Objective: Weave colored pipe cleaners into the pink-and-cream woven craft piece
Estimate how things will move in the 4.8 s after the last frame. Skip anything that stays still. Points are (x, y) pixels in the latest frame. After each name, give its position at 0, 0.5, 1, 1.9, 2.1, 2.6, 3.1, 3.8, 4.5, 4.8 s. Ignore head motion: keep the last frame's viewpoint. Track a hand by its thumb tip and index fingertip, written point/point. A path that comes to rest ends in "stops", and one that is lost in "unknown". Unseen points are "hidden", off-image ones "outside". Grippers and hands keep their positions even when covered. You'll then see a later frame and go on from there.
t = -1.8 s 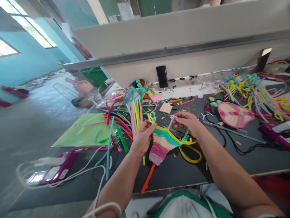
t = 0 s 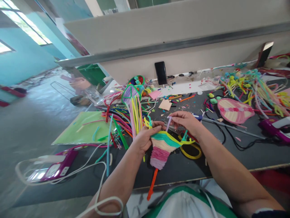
striped woven pipe-cleaner piece with orange stem: (162, 148) (162, 149) (166, 149) (166, 142) (166, 142) (165, 142) (165, 144) (165, 142) (154, 125) (159, 125)
left hand: (162, 128)/(163, 124) (162, 126)/(165, 124) (166, 136)/(170, 127) (171, 135)/(172, 134) (170, 135)/(172, 134) (169, 135)/(171, 133) (169, 136)/(172, 133) (168, 135)/(171, 132) (153, 122)/(156, 116) (150, 125)/(157, 115)
right hand: (172, 118)/(169, 118) (174, 119)/(171, 119) (177, 118)/(174, 117) (183, 113)/(180, 112) (183, 115)/(179, 113) (183, 115)/(177, 110) (183, 117)/(178, 113) (183, 114)/(177, 110) (166, 125)/(161, 119) (165, 123)/(162, 119)

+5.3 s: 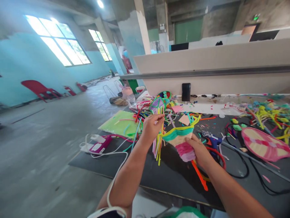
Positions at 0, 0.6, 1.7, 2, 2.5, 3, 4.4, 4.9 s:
striped woven pipe-cleaner piece with orange stem: (181, 142) (181, 144) (181, 145) (182, 143) (183, 142) (182, 142) (185, 132) (185, 134)
left hand: (164, 119)/(165, 116) (165, 122)/(167, 121) (166, 122)/(172, 118) (165, 118)/(169, 112) (161, 116)/(165, 113) (167, 119)/(174, 117) (179, 129)/(178, 131) (171, 123)/(171, 124)
right hand: (186, 138)/(183, 133) (180, 142)/(180, 136) (180, 143)/(180, 136) (181, 142)/(182, 135) (183, 140)/(184, 134) (182, 141)/(184, 134) (192, 131)/(190, 127) (192, 132)/(190, 131)

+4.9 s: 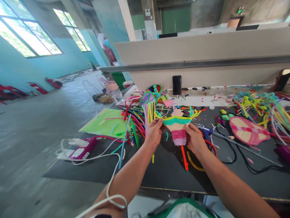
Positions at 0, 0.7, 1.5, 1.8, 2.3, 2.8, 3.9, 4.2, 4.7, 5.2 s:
striped woven pipe-cleaner piece with orange stem: (178, 129) (176, 129) (179, 132) (182, 133) (181, 135) (181, 136) (180, 133) (183, 130) (178, 132) (179, 136)
left hand: (163, 119)/(163, 120) (161, 119)/(162, 118) (164, 120)/(165, 120) (166, 121)/(165, 122) (165, 122)/(165, 122) (166, 123)/(161, 125) (163, 120)/(164, 120) (150, 117)/(149, 116) unknown
right hand: (185, 126)/(183, 125) (184, 127)/(183, 127) (194, 120)/(193, 120) (197, 118)/(198, 123) (196, 120)/(196, 123) (196, 120)/(197, 124) (189, 124)/(187, 121) (192, 122)/(191, 120) (187, 122)/(186, 121) (188, 126)/(186, 125)

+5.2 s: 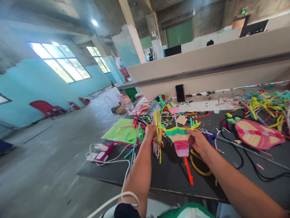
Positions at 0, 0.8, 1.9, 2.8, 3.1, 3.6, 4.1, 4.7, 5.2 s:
striped woven pipe-cleaner piece with orange stem: (180, 140) (178, 143) (181, 135) (180, 138) (173, 136) (173, 137) (176, 139) (175, 140) (179, 150)
yellow pipe cleaner: (156, 123) (124, 119) (175, 123) (161, 124) (157, 123) (155, 139) (158, 128) (174, 125) (171, 127)
left hand: (159, 126)/(158, 126) (142, 119)/(142, 119) (161, 122)/(162, 122) (175, 127)/(178, 124) (168, 123)/(169, 121) (170, 127)/(170, 121) (172, 125)/(173, 120) (172, 126)/(174, 121) (182, 136)/(180, 137)
right hand: (187, 130)/(186, 129) (184, 133)/(186, 133) (189, 128)/(191, 130) (189, 129)/(189, 130) (185, 130)/(184, 131) (196, 126)/(185, 120) (187, 132)/(181, 122) (200, 122)/(202, 112) (174, 131)/(168, 127)

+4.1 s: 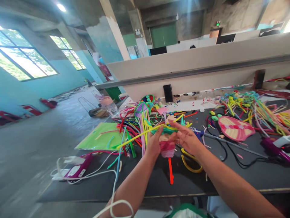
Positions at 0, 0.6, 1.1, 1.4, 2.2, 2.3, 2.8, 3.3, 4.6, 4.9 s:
striped woven pipe-cleaner piece with orange stem: (167, 141) (165, 142) (171, 152) (168, 155) (171, 149) stops
yellow pipe cleaner: (147, 131) (164, 126) (161, 128) (161, 126) (171, 128) (171, 128) (172, 128) stops
left hand: (162, 127)/(163, 121) (162, 128)/(163, 122) (173, 137)/(171, 138) unknown
right hand: (179, 132)/(171, 123) (190, 122)/(191, 111) (165, 132)/(158, 129) (160, 133)/(153, 130) (174, 124)/(173, 127) (173, 123)/(172, 126) (173, 123)/(172, 126) (174, 121)/(174, 125) (173, 117)/(174, 121) (173, 118)/(173, 122)

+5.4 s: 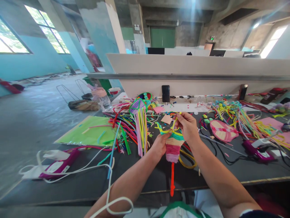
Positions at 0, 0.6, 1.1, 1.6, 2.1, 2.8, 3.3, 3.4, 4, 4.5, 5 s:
striped woven pipe-cleaner piece with orange stem: (174, 145) (171, 140) (171, 142) (171, 143) (171, 143) (170, 145) (170, 145) (169, 146) (171, 146) (171, 150) (171, 151)
yellow pipe cleaner: (175, 122) (177, 126) (175, 127) (168, 120) (168, 116) (163, 116) (176, 118) (175, 119) (169, 120) (166, 121) (163, 126)
left hand: (173, 133)/(173, 129) (168, 129)/(169, 125) (169, 130)/(170, 126) (168, 128)/(170, 126) (169, 130)/(168, 128) (168, 129)/(167, 128) (169, 130)/(168, 127) (169, 131)/(169, 128) (168, 129)/(166, 127) (170, 130)/(171, 128) unknown
right hand: (178, 115)/(176, 117) (188, 125)/(194, 115) (176, 128)/(173, 128) (175, 128)/(172, 127) (173, 126)/(173, 127) (169, 128)/(168, 128) (171, 126)/(171, 127) (171, 127)/(171, 128) (174, 128)/(173, 128) (172, 131)/(171, 131) (172, 132)/(171, 134)

